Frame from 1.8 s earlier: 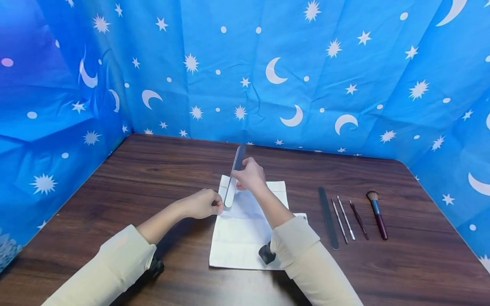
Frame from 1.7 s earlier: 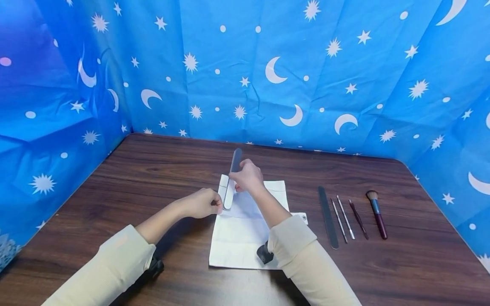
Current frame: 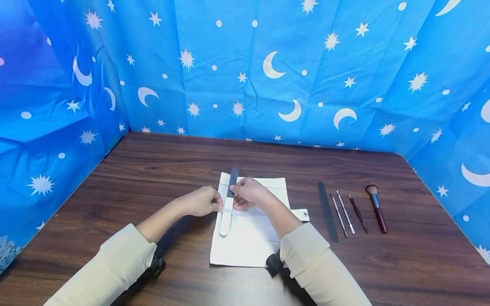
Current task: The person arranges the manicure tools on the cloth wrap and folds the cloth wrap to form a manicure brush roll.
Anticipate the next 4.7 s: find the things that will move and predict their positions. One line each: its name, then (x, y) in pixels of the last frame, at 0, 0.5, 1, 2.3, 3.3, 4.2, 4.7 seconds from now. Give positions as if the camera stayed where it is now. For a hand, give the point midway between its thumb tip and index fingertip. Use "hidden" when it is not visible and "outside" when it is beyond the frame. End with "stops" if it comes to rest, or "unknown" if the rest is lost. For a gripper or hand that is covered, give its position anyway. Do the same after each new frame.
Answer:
grey and white nail buffer: (229, 202) (228, 210) (235, 211) stops
black nail file: (328, 212) (328, 212) (328, 212) (327, 207) (252, 176) (248, 198) (248, 204)
left hand: (224, 209) (224, 209) (236, 204) (240, 210) stops
right hand: (235, 191) (235, 202) (274, 185) (329, 206) (257, 173) (252, 195) (253, 196)

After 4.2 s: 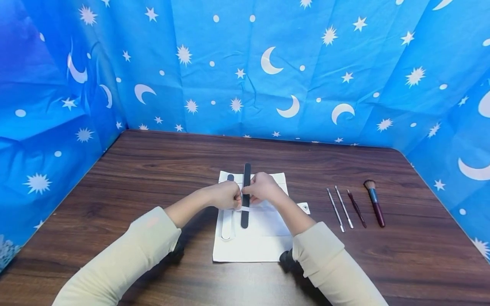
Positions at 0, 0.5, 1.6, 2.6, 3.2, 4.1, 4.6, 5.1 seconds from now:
white cloth wrap: (255, 217) (255, 216) (257, 216) (265, 220) stops
black nail file: (246, 196) (246, 201) (260, 215) stops
silver cuticle pusher: (335, 210) (335, 210) (335, 210) (339, 203) (307, 180) (272, 202) (270, 205) (269, 216)
left hand: (238, 206) (239, 207) (255, 208) (262, 213) stops
right hand: (251, 192) (252, 193) (341, 187) (337, 203) (306, 178) (275, 196) (272, 189) (273, 201)

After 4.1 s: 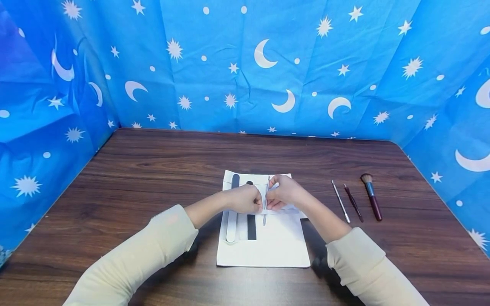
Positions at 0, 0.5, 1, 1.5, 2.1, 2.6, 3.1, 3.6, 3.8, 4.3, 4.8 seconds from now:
silver cuticle pusher: (266, 201) (265, 203) (264, 214) (263, 218) stops
silver cuticle pusher: (341, 201) (341, 201) (341, 201) (341, 201) (341, 201) (342, 201) (340, 201) (312, 183) (295, 181) (279, 187) (277, 205)
left hand: (262, 211) (261, 211) (261, 211) (261, 208) (269, 209) stops
right hand: (271, 193) (268, 186) (269, 198) (280, 182) (343, 165) (341, 200) (340, 197) (315, 177) (300, 176) (284, 182) (280, 198)

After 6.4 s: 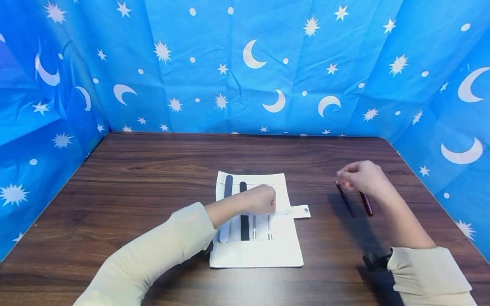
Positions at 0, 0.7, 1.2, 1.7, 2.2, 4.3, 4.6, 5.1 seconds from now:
dark red cuticle trimmer: (345, 199) (344, 197) (321, 180) (281, 188) (276, 202) (279, 220) stops
brush with dark red handle: (364, 199) (364, 199) (364, 199) (364, 199) (364, 199) (360, 191) (355, 186) (321, 174)
left hand: (271, 208) (270, 206) (270, 208) (270, 207) (270, 208) (283, 208) (281, 206) (279, 206)
right hand: (340, 176) (344, 197) (324, 179) (285, 182) (280, 194) (363, 194) (358, 188) (324, 172)

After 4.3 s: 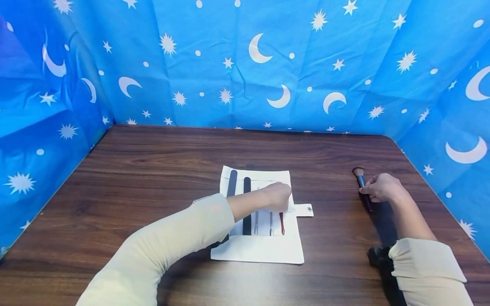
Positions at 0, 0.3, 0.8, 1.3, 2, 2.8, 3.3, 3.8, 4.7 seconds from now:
grey and white nail buffer: (231, 191) (231, 191) (231, 191) (231, 191) (231, 191) (231, 191) (231, 191) (231, 191) (238, 208)
black nail file: (247, 218) (247, 218) (247, 218) (247, 218) (247, 218) (247, 218) (247, 218) (247, 218) (253, 201)
silver cuticle pusher: (256, 215) (256, 215) (256, 215) (256, 215) (256, 215) (256, 215) (256, 215) (256, 215) (264, 202)
silver cuticle pusher: (271, 216) (271, 216) (271, 216) (271, 216) (271, 216) (271, 216) (271, 216) (271, 216) (274, 195)
dark red cuticle trimmer: (282, 218) (282, 218) (282, 218) (282, 218) (282, 218) (282, 218) (282, 218) (282, 218) (280, 190)
brush with dark red handle: (364, 189) (359, 184) (325, 171) (296, 179) (294, 196) (291, 207) (291, 206) (291, 208) (282, 182)
left hand: (286, 204) (284, 202) (282, 202) (283, 202) (284, 206) (283, 201) (284, 200) (244, 163) (221, 183)
right hand: (366, 192) (362, 186) (328, 169) (298, 181) (297, 195) (295, 196) (297, 194) (309, 232) (315, 204)

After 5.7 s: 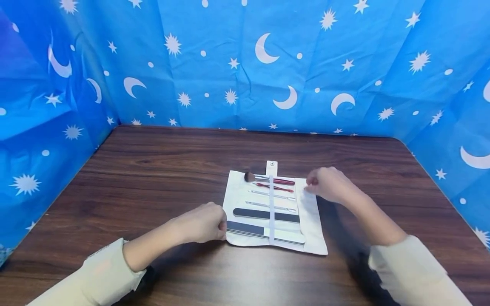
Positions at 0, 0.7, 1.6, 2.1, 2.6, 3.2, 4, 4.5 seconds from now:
white cloth wrap: (273, 211) (272, 209) (272, 198) stops
left hand: (226, 237) (226, 233) (232, 192) (232, 195) (234, 190) (242, 203) (241, 189) (242, 186)
right hand: (310, 189) (323, 245) (313, 198) (312, 193) (309, 211) (311, 208) (313, 195) (312, 195)

